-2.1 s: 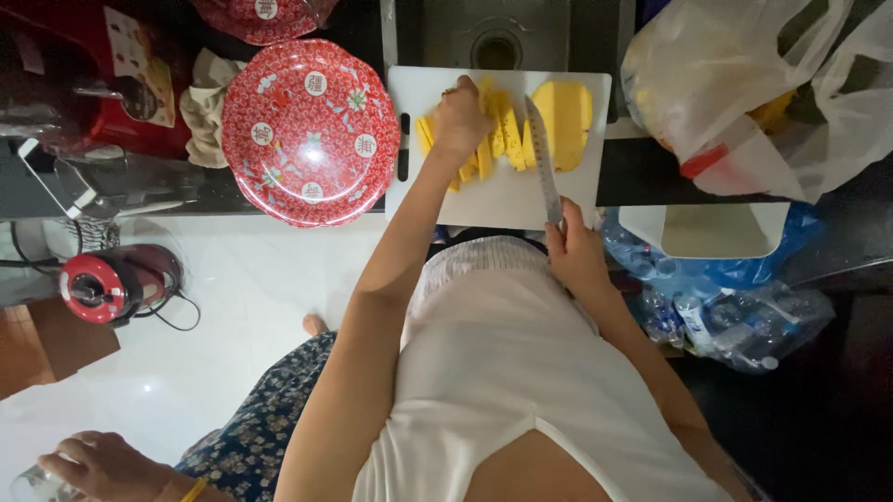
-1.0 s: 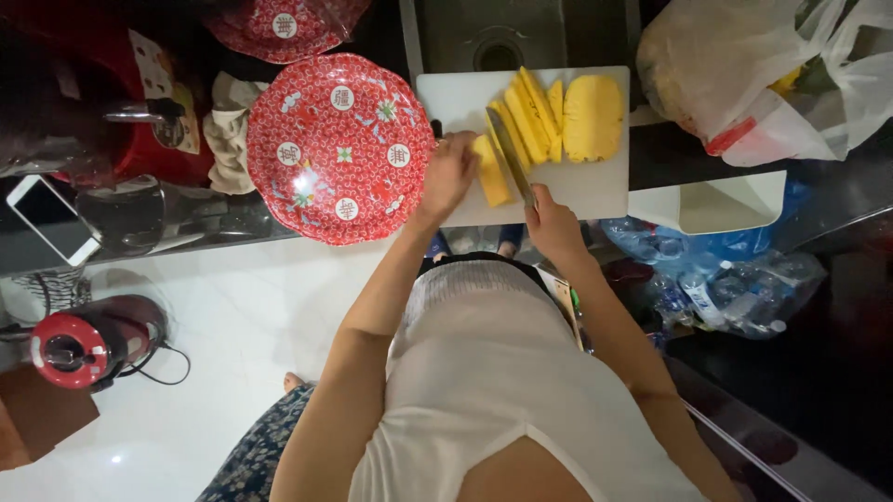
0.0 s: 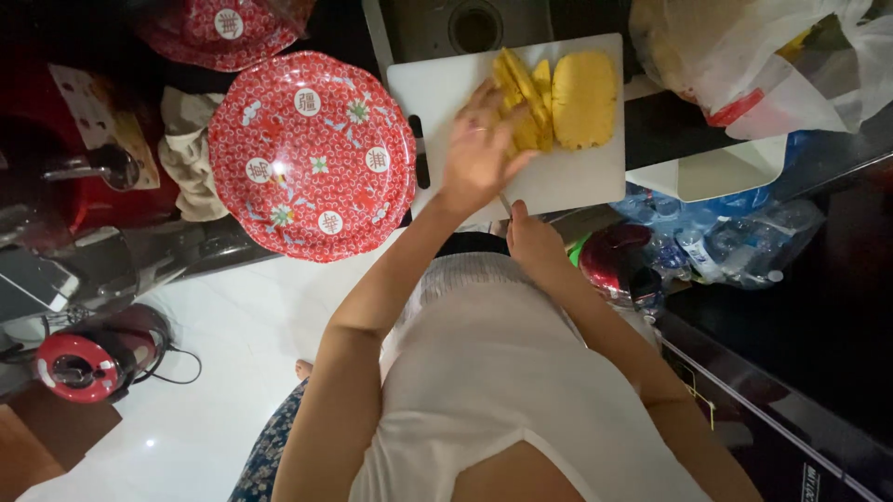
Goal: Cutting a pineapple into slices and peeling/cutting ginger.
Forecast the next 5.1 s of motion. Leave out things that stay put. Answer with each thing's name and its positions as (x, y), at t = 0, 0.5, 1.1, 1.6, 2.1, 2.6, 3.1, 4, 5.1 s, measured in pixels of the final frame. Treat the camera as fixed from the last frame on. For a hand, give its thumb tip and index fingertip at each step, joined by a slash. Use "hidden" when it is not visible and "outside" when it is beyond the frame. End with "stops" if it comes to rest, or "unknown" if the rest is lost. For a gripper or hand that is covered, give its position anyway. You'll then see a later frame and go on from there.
kitchen knife: (505, 204) (507, 189) (521, 155) (573, 153) (589, 141) (516, 140) (522, 155) (497, 132) outside
thick pineapple slice: (484, 171) (494, 183) (487, 154) (536, 175) stops
speckled pineapple slice: (527, 89) (527, 89) (527, 89) (535, 92) (515, 90) (497, 60) (511, 75) (524, 87) (478, 149)
left hand: (533, 156)/(521, 105) (523, 120)/(520, 81) (507, 184)/(483, 144) (526, 83)/(555, 62) (502, 100)/(500, 90) (468, 86)/(484, 68) (474, 105)/(497, 76) (500, 145)/(519, 131) (471, 169)/(465, 144)
right hand: (510, 227)/(518, 215) (517, 212)/(524, 198) (539, 207)/(547, 162) (571, 208)/(582, 185) (580, 202)/(592, 173) (545, 200)/(553, 156) (563, 202)/(563, 167) (544, 172)/(568, 109) outside

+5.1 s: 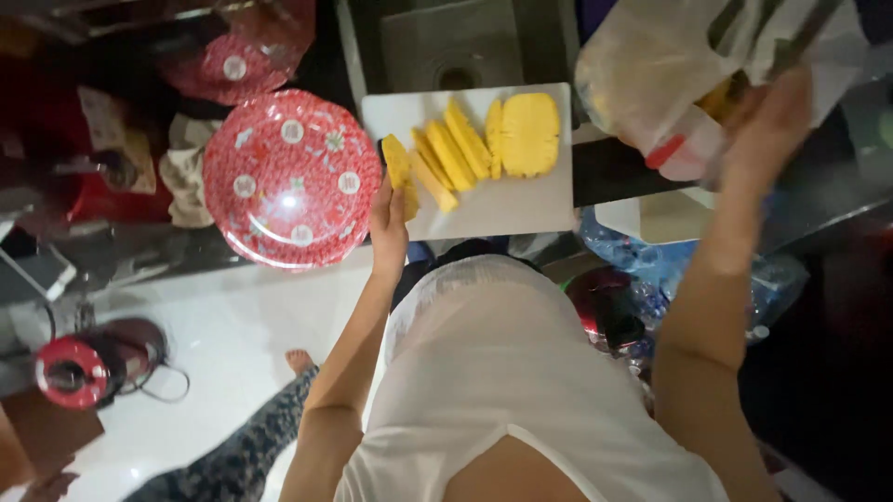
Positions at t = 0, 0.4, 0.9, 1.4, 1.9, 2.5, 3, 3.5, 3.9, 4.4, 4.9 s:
kitchen knife: (788, 63) (745, 87) (581, 159) (560, 175) (566, 197) (410, 207) (403, 181) (414, 182) (427, 179) (495, 85) (468, 78)
large peeled pineapple chunk: (530, 134) (530, 134) (530, 134) (530, 134) (525, 152) (370, 182) (374, 229) (378, 243) (364, 252) (355, 260) (343, 248)
speckled pineapple slice: (399, 174) (392, 190) (382, 185) (384, 178) (384, 178) hidden hidden hidden hidden hidden hidden
left hand: (398, 193)/(396, 172) (403, 202)/(382, 184) (417, 195)/(369, 161) (485, 171)/(557, 132) (489, 182)/(534, 123) (389, 214)/(339, 150) (397, 250)/(363, 197) (388, 272)/(381, 216) (390, 277)/(369, 220) (384, 285)/(363, 230) (380, 269)/(353, 221)
right hand: (791, 82)/(762, 94) (767, 75)/(757, 65) (585, 195)/(581, 180) (543, 226)/(555, 199) (551, 247)/(561, 229) (422, 237)/(421, 209) (405, 231)/(417, 208) (421, 235)/(425, 201) (435, 222)/(435, 197) (493, 130)/(493, 108) (476, 134)/(486, 99)

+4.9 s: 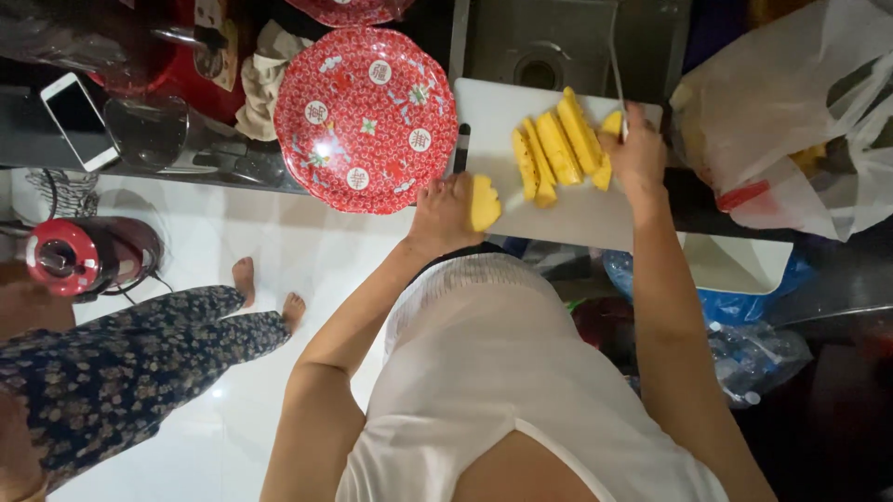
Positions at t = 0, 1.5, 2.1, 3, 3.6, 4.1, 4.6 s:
kitchen knife: (618, 77) (501, 178) (503, 180) (520, 120) (499, 111) outside (665, 172)
large peeled pineapple chunk: (480, 202) (491, 189) (492, 190) (509, 190) (511, 199) (498, 185) (498, 175)
left hand: (479, 235)/(467, 181) (480, 218)/(485, 162) (479, 221)/(488, 159) (511, 222)/(492, 147) (512, 233)/(500, 166) (502, 193)/(534, 179) (493, 193)/(465, 154)
right hand: (604, 134)/(627, 102) (508, 235)/(516, 214) (502, 234)/(512, 220) (537, 179)/(546, 141) (532, 157)/(527, 135) (862, 166)/outside (647, 208)/(661, 190)

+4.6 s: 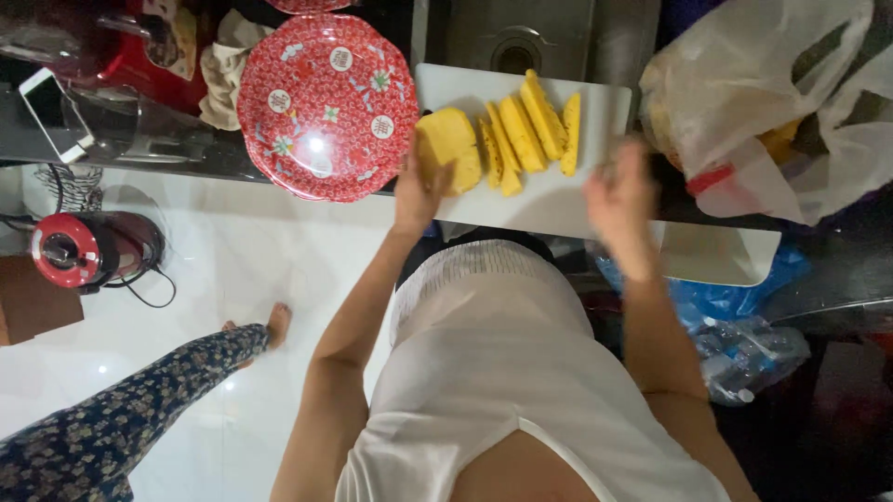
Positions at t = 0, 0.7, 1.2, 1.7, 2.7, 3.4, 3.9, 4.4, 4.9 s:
kitchen knife: (614, 132) (464, 167) (462, 170) (461, 151) (472, 169) (464, 155) (488, 151) (490, 152) (462, 168)
left hand: (445, 168)/(412, 129) (444, 157)/(411, 112) (443, 160)/(412, 110) (443, 150)/(419, 113) (444, 144)/(420, 108) (442, 146)/(418, 109) (442, 146)/(423, 112) (451, 142)/(434, 103) (445, 159)/(425, 119)
right hand: (598, 172)/(612, 152) (468, 222)/(476, 206) (466, 232)/(476, 216) (465, 207)/(474, 202) (477, 224)/(489, 218) (472, 209)/(482, 193) (487, 200)/(500, 200) (481, 207)/(494, 205) (468, 215)/(478, 211)

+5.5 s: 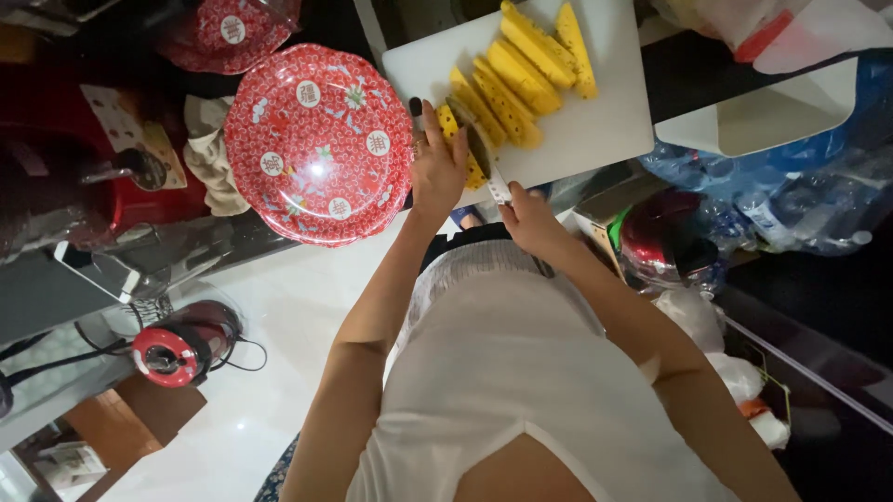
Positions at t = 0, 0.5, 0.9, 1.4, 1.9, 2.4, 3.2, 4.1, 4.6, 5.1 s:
kitchen knife: (484, 160) (457, 137) (466, 146) (509, 96) (531, 78) (490, 142) (478, 155) (473, 141) (473, 150) (480, 141)
right hand: (501, 208)/(510, 197) (478, 189)/(485, 183) (493, 194)/(498, 173) (520, 154)/(533, 155) (537, 148)/(549, 124) (516, 197)/(524, 182) (509, 211)/(514, 197) (500, 196)/(513, 187) (498, 202)/(509, 198) (504, 194)/(512, 183)

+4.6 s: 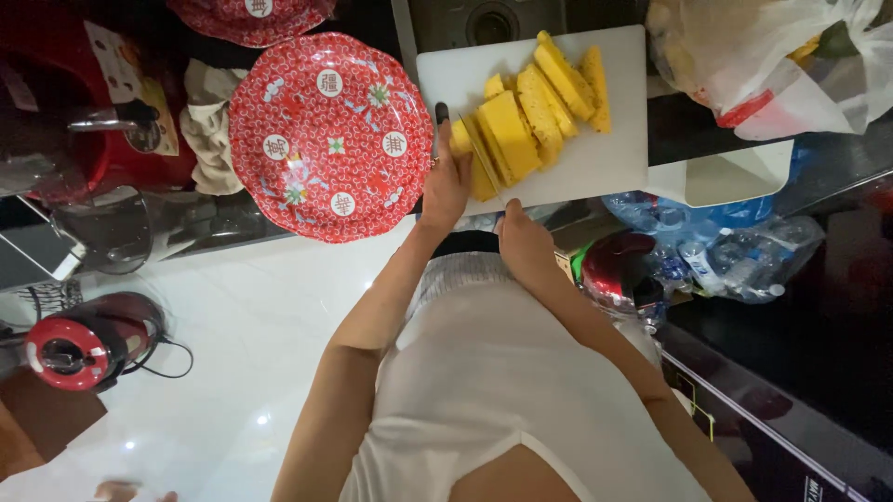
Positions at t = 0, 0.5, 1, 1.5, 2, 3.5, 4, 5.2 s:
kitchen knife: (486, 165) (486, 160) (509, 179) (517, 151) (504, 156) (512, 153) (575, 119) (612, 110)
large peeled pineapple chunk: (472, 159) (474, 162) (477, 165) (483, 153) (489, 151) (498, 157) (493, 154) (495, 203)
left hand: (468, 156)/(440, 122) (470, 160)/(448, 125) (469, 164)/(442, 129) (481, 177)/(456, 143) (496, 177)/(473, 146) (500, 181)/(480, 149) (507, 168)/(487, 128) (502, 119)/(486, 70)
right hand: (502, 218)/(512, 216) (502, 213)/(509, 205) (535, 219)/(548, 214) (535, 203)/(545, 185) (534, 198)/(544, 180) (539, 194)/(550, 185) (581, 177)/(591, 175) (601, 167)/(608, 168)

